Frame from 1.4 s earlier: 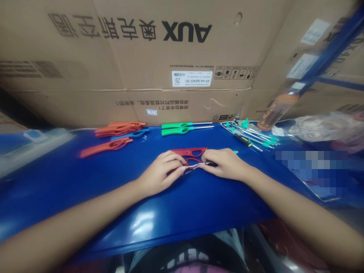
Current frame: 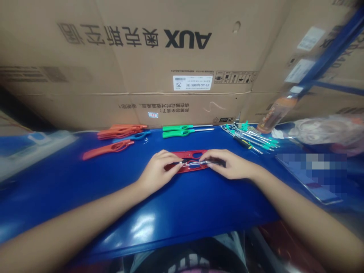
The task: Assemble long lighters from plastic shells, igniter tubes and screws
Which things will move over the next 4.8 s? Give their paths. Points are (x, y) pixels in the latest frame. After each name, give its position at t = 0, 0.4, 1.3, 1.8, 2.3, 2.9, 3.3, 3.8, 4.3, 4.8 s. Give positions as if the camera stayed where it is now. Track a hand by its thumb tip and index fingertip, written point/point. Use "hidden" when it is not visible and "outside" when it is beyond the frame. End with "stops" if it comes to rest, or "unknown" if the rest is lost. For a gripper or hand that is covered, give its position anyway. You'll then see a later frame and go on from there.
right hand: (208, 165)/(201, 164) (205, 166)/(203, 167) (207, 168)/(202, 167) (207, 167)/(203, 168) (206, 164)/(204, 164) (207, 164)/(202, 166) (205, 165)/(203, 167) (207, 165)/(204, 167) (202, 169)/(198, 165) (200, 169)/(198, 168)

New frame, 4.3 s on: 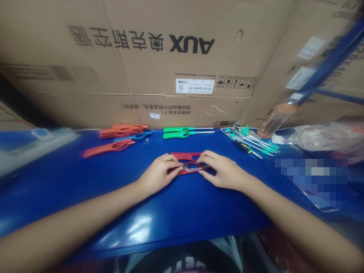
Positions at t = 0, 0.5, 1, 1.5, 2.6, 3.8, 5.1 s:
left hand: (182, 168)/(185, 167) (182, 167)/(186, 167) (183, 168)/(186, 168) (183, 168)/(186, 168) (182, 168)/(185, 168) (182, 168)/(186, 168) (186, 175)/(186, 167)
right hand: (201, 171)/(197, 166) (199, 171)/(198, 170) (197, 173)/(199, 172) (201, 171)/(199, 172) (206, 169)/(204, 170) (200, 169)/(202, 171) (199, 172)/(198, 173)

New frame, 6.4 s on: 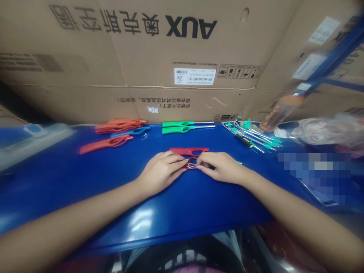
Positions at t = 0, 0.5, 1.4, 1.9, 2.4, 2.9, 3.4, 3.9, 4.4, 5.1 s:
right hand: (199, 167)/(200, 168) (201, 167)/(201, 168) (197, 164)/(197, 166) (195, 164)/(197, 166) (195, 165)/(196, 166) (196, 164)/(199, 166) (195, 165)/(198, 167) (196, 164)/(198, 167) (200, 163)/(194, 164) (203, 168)/(201, 169)

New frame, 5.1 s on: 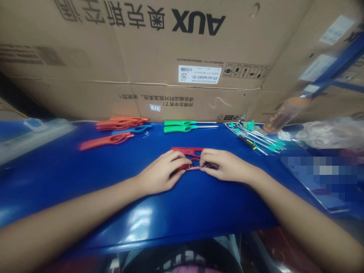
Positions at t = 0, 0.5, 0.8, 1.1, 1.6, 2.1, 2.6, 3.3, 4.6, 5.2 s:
left hand: (185, 170)/(194, 166) (183, 170)/(192, 169) (185, 173)/(189, 170) stops
right hand: (205, 169)/(203, 170) (204, 168)/(201, 167) (201, 170)/(203, 168) (197, 168)/(199, 169) (200, 168)/(206, 169) (197, 168)/(202, 169) (198, 166)/(202, 168) (200, 165)/(200, 165) (205, 167)/(200, 168) (205, 166)/(199, 167)

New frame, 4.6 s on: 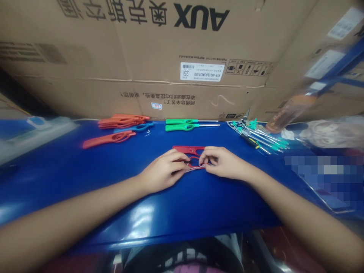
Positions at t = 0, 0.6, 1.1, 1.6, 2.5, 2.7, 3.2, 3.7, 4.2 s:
right hand: (207, 166)/(201, 166) (206, 165)/(201, 166) (207, 162)/(203, 163) (206, 166)/(203, 167) (197, 167)/(196, 167) (197, 169)/(195, 169) (202, 162)/(200, 164) (197, 167)/(193, 166) (198, 164)/(196, 165)

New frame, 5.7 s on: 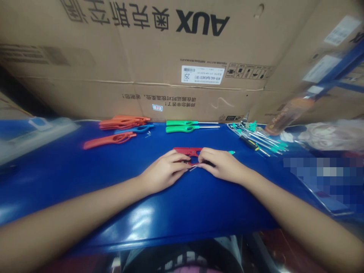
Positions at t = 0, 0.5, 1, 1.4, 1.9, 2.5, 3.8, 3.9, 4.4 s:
small green plastic trigger piece: hidden hidden hidden hidden hidden (245, 128) (197, 163) (194, 164) (193, 164)
right hand: (200, 165)/(202, 166) (200, 162)/(200, 165) (200, 162)/(200, 164) (199, 162)/(199, 163) (207, 158)/(202, 155) (242, 127)/(240, 127) (203, 163)/(203, 165) (201, 164)/(201, 166) (199, 167)/(202, 169)

